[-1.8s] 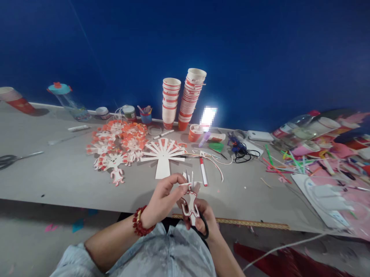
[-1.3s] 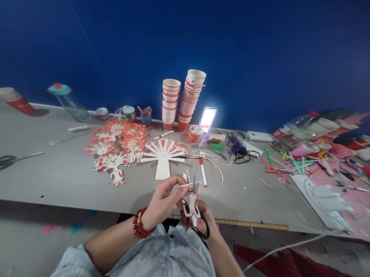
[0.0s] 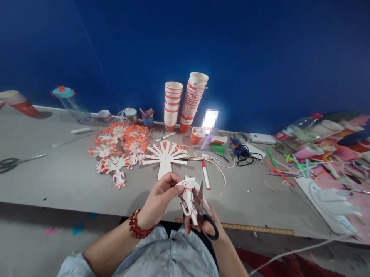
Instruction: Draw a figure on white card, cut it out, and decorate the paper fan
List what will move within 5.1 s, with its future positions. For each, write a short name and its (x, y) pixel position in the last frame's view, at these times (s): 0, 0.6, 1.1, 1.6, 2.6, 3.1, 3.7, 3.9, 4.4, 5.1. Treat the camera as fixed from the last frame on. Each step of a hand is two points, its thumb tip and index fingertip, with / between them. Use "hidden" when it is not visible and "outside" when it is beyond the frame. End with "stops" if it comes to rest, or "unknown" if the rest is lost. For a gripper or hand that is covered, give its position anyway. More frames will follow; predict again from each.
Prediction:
black-handled scissors: (202, 211) (195, 207) stops
white card figure with red outline: (188, 197) (194, 203) (195, 203) (197, 202) (201, 200) (203, 200) (203, 199) (203, 199) (199, 201) (195, 203)
left hand: (185, 184)/(181, 186) (189, 188)/(184, 192) (190, 188)/(184, 191) (192, 188)/(185, 192) (188, 187)/(188, 193) (189, 187)/(188, 194) (189, 186)/(189, 194) (190, 186)/(188, 193) (189, 184)/(186, 191) (187, 182)/(186, 189)
right hand: (206, 228)/(189, 219) (187, 218)/(185, 203) (190, 214)/(189, 209) (187, 213)/(187, 208) (186, 210)/(191, 223) (187, 209)/(192, 220) (186, 208)/(192, 219) (185, 209)/(192, 218) (185, 209)/(193, 221) (184, 213)/(191, 218)

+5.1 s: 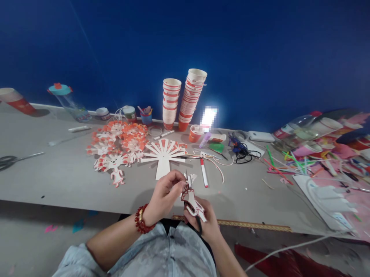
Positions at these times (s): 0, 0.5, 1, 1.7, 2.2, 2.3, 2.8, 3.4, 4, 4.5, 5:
black-handled scissors: (192, 206) (196, 202) stops
right hand: (182, 210)/(188, 215) (186, 214)/(192, 217) (188, 213)/(193, 216) (189, 213)/(201, 218) (190, 217)/(199, 218) (190, 216)/(199, 218) (189, 216)/(201, 218) (190, 213)/(200, 217) (190, 211)/(198, 217) stops

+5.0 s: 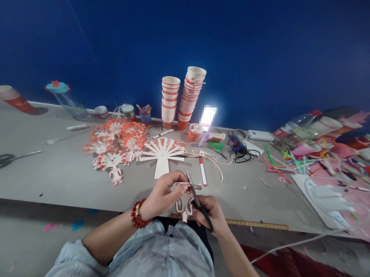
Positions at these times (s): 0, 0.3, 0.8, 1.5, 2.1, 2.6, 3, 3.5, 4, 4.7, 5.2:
white card figure with red outline: (184, 200) (181, 198) (182, 189) (179, 184) (177, 183) (176, 183) (175, 178) (173, 178) (174, 176) (177, 173) (177, 173)
left hand: (187, 183)/(187, 190) (187, 182)/(186, 187) (190, 182)/(185, 183) (188, 184)/(185, 190) (186, 184)/(184, 189) (186, 183)/(184, 185) (177, 183)/(176, 174) (182, 180)/(181, 186) (183, 180)/(181, 184) (184, 179)/(183, 187) (184, 180)/(187, 186)
right hand: (191, 208)/(197, 216) (190, 209)/(200, 218) (190, 208)/(201, 217) (188, 208)/(199, 218) (188, 208)/(202, 218) (188, 207)/(204, 216) (185, 203)/(195, 215) (182, 207)/(195, 216) (184, 206)/(197, 216) stops

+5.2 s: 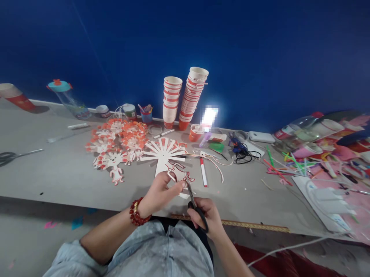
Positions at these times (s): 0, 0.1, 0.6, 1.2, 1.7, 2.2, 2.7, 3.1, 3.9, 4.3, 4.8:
white card figure with red outline: (179, 173) (179, 173) (183, 172) (184, 172) (184, 172) (185, 173) (186, 176) (186, 176) (185, 179) stops
left hand: (186, 180)/(188, 187) (186, 180)/(187, 186) (187, 180)/(186, 185) (186, 179)/(185, 185) (187, 181)/(187, 186) (187, 183)/(186, 188) (187, 184)/(187, 189) (187, 184)/(185, 190) (189, 185)/(187, 190) stops
right hand: (186, 208)/(194, 219) (186, 208)/(196, 219) (185, 208)/(199, 220) (186, 208)/(198, 220) (185, 208)/(198, 219) (186, 208)/(199, 219) (185, 208)/(197, 217) (187, 207)/(198, 217) (188, 214)/(190, 218) (188, 209)/(188, 217) (185, 204)/(185, 212)

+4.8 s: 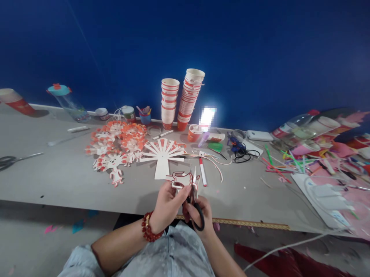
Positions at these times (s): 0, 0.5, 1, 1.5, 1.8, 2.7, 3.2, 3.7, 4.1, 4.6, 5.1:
white card figure with red outline: (183, 181) (182, 181) (182, 180) (183, 183) (188, 189) (188, 191) (192, 193) (192, 193) (192, 193) (191, 193) (187, 197)
left hand: (190, 185)/(188, 188) (191, 184)/(188, 189) (189, 185)/(187, 189) (182, 175)/(181, 176) (185, 180)/(183, 184) (184, 181)/(184, 186) (187, 184)/(185, 190) (187, 184)/(184, 190) (187, 184)/(184, 190) (186, 178)/(186, 184) (185, 179)/(184, 185)
right hand: (184, 203)/(184, 212) (183, 201)/(184, 211) (181, 202)/(186, 212) (183, 204)/(190, 216) (184, 205)/(188, 215) (184, 206)/(185, 214) (183, 208)/(185, 215) (187, 211)/(187, 216) (187, 210)/(187, 215) (189, 212)/(186, 215) (182, 210)/(188, 217)

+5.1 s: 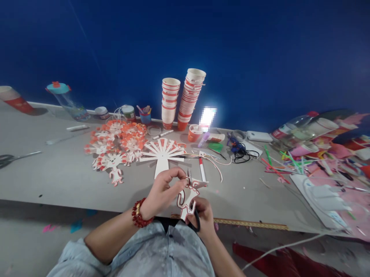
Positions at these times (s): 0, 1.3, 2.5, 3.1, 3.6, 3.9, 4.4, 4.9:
black-handled scissors: (193, 206) (192, 203) (192, 202) stops
white card figure with red outline: (188, 197) (181, 201) (178, 195) (174, 193) (174, 191) (176, 184) (175, 183) (173, 178)
left hand: (186, 179)/(184, 185) (186, 181)/(184, 185) (185, 182)/(182, 186) (184, 182)/(182, 186) (184, 182)/(180, 186) (181, 170)/(183, 176) (177, 185)/(181, 180) (183, 179)/(183, 179)
right hand: (182, 210)/(188, 217) (183, 208)/(190, 219) (185, 205)/(194, 219) (185, 206)/(194, 219) (184, 207)/(194, 219) (184, 202)/(196, 215) (182, 203)/(193, 214) (182, 205)/(193, 215)

